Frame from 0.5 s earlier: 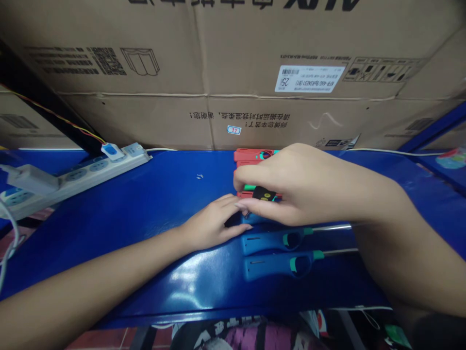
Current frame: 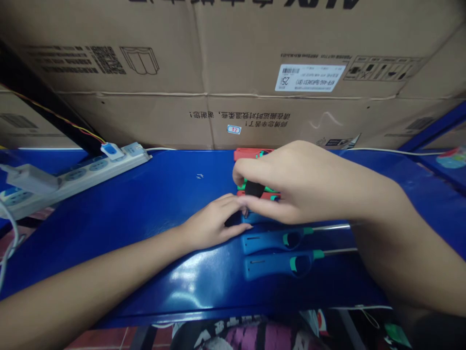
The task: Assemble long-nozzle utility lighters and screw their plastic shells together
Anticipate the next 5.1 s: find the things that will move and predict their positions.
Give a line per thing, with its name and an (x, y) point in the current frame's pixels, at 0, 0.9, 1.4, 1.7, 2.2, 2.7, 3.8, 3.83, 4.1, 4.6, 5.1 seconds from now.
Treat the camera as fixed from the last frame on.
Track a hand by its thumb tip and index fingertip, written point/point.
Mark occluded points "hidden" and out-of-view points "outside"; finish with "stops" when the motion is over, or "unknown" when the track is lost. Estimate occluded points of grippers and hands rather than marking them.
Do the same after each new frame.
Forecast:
black and yellow screwdriver: (253, 192) (286, 176) (256, 159) (255, 162) (254, 163) (252, 166) (253, 164) (251, 163) (249, 167) (245, 167) (250, 169)
red utility lighter: (268, 197) (268, 197) (268, 197) (268, 197) (268, 197) (269, 200) (267, 202) (267, 202) (266, 202) (253, 202) (258, 203)
left hand: (251, 227)/(249, 217) (247, 214)/(244, 216) (214, 177)/(206, 187) (200, 170)/(192, 181) (201, 167)/(194, 176) (240, 205)/(244, 194) (246, 210)/(253, 199) (246, 210)/(253, 199) (246, 210)/(253, 197) (247, 210)/(252, 199) (247, 210)/(250, 199)
right hand: (251, 199)/(250, 191) (287, 182)/(293, 185) (253, 158)/(250, 158) (250, 162)/(249, 161) (249, 162)/(250, 161) (242, 167)/(248, 166) (246, 163)/(245, 162) (248, 163)/(245, 162) (247, 163)/(249, 162) (244, 177)/(241, 167) (245, 174)/(245, 169)

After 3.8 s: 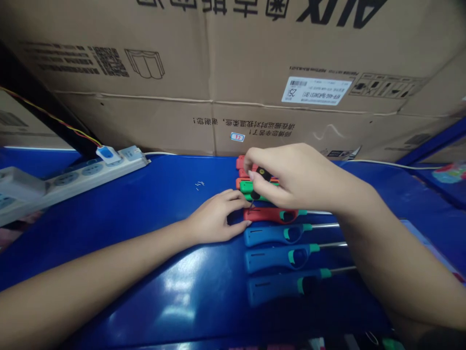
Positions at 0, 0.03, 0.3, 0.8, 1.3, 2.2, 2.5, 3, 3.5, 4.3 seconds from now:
black and yellow screwdriver: (261, 178) (260, 177) (257, 181) (253, 181) (258, 183) (258, 182) (258, 180) (257, 179) (261, 181) (259, 188)
red utility lighter: (272, 215) (272, 216) (272, 215) (257, 215) (263, 216) (270, 214) (267, 215) (266, 215) (271, 215) (261, 215)
right hand: (255, 177)/(253, 175) (257, 177)/(252, 175) (256, 177)/(256, 175) (253, 193)/(248, 180) (254, 189)/(253, 183) (259, 178)/(254, 178) (255, 180)/(251, 176) (256, 181)/(251, 178) (255, 183)/(255, 181) (256, 190)/(250, 183)

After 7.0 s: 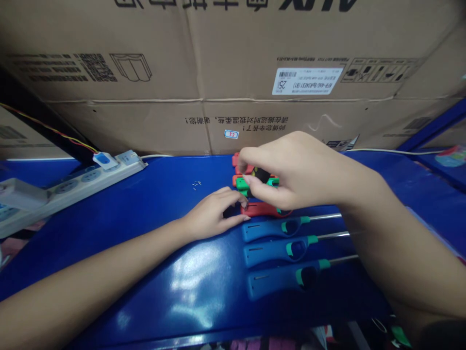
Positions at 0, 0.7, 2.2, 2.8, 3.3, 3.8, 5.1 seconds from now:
black and yellow screwdriver: (259, 178) (293, 198) (303, 240) (298, 236) (302, 224) (340, 178) (311, 266)
bunch of blue utility lighters: (280, 252) (280, 252) (276, 250) (273, 236) (277, 228) (311, 168) (256, 162)
red utility lighter: (265, 210) (273, 210) (269, 208) (266, 212) (269, 188) (273, 165) hidden
green utility lighter: hidden (268, 193) (268, 193) (268, 193) (268, 193) (268, 193) (287, 276)
bunch of red and orange utility lighters: (238, 167) (238, 167) (238, 167) (238, 167) (272, 163) (274, 191) (274, 195)
left hand: (249, 219)/(248, 209) (246, 210)/(246, 212) (200, 177)/(193, 184) (233, 185)/(230, 186) (275, 173)/(265, 152) (277, 198)/(266, 174) (279, 198)/(269, 174)
right hand: (251, 184)/(243, 174) (296, 201)/(289, 200) (312, 263)/(295, 246) (301, 242)/(289, 234) (302, 225)/(293, 220) (324, 184)/(323, 179) (311, 294)/(301, 272)

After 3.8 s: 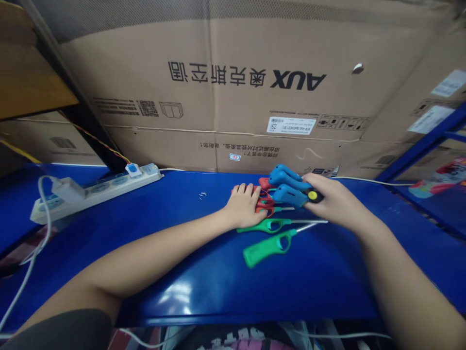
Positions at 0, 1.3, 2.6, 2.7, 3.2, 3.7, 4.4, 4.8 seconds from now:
black and yellow screwdriver: (313, 195) (291, 267) (254, 214) (255, 215) (253, 214) (234, 222) (244, 223) (245, 224)
bunch of blue utility lighters: (291, 187) (253, 179) stops
green utility lighter: (272, 246) (273, 281) (262, 251) (262, 251) (260, 250) (240, 254) (244, 251) (241, 254)
bunch of red and orange utility lighters: (264, 203) (264, 206) (236, 203) stops
left hand: (268, 211)/(260, 191) (270, 211)/(262, 191) (242, 258)/(247, 243) (242, 258)/(247, 243) (242, 257)/(247, 242) (241, 257)/(243, 243) (242, 255)/(242, 248) (242, 256)/(242, 250)
right hand: (302, 200)/(301, 196) (290, 291)/(283, 272) (243, 210)/(256, 217) (244, 210)/(258, 217) (242, 209)/(255, 217) (231, 224)/(232, 223) (243, 224)/(238, 219) (240, 227)/(239, 221)

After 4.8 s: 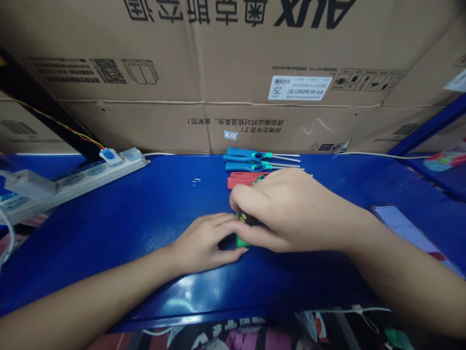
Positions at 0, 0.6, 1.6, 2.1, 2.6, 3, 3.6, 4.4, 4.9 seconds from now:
black and yellow screwdriver: (245, 218) (240, 216) (243, 214) (245, 216) (250, 217) (247, 215) (247, 220) (267, 191) (255, 191)
green utility lighter: (242, 242) (242, 239) (249, 240) (252, 237) (248, 240) (263, 236) (251, 239) (271, 240) (272, 240)
left hand: (244, 247)/(243, 241) (241, 247)/(243, 239) (246, 249)/(243, 240) (246, 249)/(239, 241) (246, 250)/(240, 240) (246, 250)/(240, 239) (245, 250)/(241, 239) (240, 248)/(239, 246) (249, 245)/(233, 246)
right hand: (239, 223)/(238, 213) (240, 223)/(218, 191) (245, 225)/(236, 208) (247, 225)/(245, 213) (249, 225)/(240, 208) (249, 227)/(240, 212) (254, 229)/(236, 212) (269, 197)/(275, 199) (257, 188)/(252, 187)

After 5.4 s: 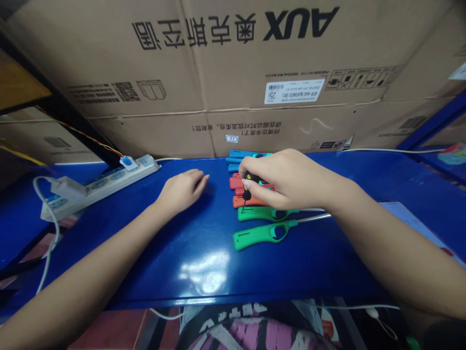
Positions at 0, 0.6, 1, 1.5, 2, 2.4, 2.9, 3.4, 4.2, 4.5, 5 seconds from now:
black and yellow screwdriver: (248, 187) (247, 188) (248, 187) (240, 196) (233, 185) (236, 186) (231, 190) (230, 190) (235, 191) (235, 194) (232, 192)
green utility lighter: (265, 213) (265, 213) (266, 219) (244, 216) (250, 215) (251, 214) (241, 216) (240, 219) stops
left hand: (209, 179)/(201, 189) (201, 174)/(194, 185) (237, 219)/(236, 205) (241, 223)/(242, 211) (241, 224)/(242, 210) (240, 225)/(242, 209) (239, 225)/(241, 213) (238, 230)/(237, 216) (238, 231)/(239, 215) (237, 230)/(240, 215) (237, 231)/(237, 219)
right hand: (248, 184)/(246, 182) (240, 187)/(239, 181) (229, 194)/(247, 186) (236, 198)/(235, 192) (231, 185)/(232, 183) (225, 187)/(229, 181) (228, 193)/(227, 187) (229, 194)/(227, 189) (231, 196)/(230, 189) (228, 199)/(226, 189) (231, 199)/(215, 176)

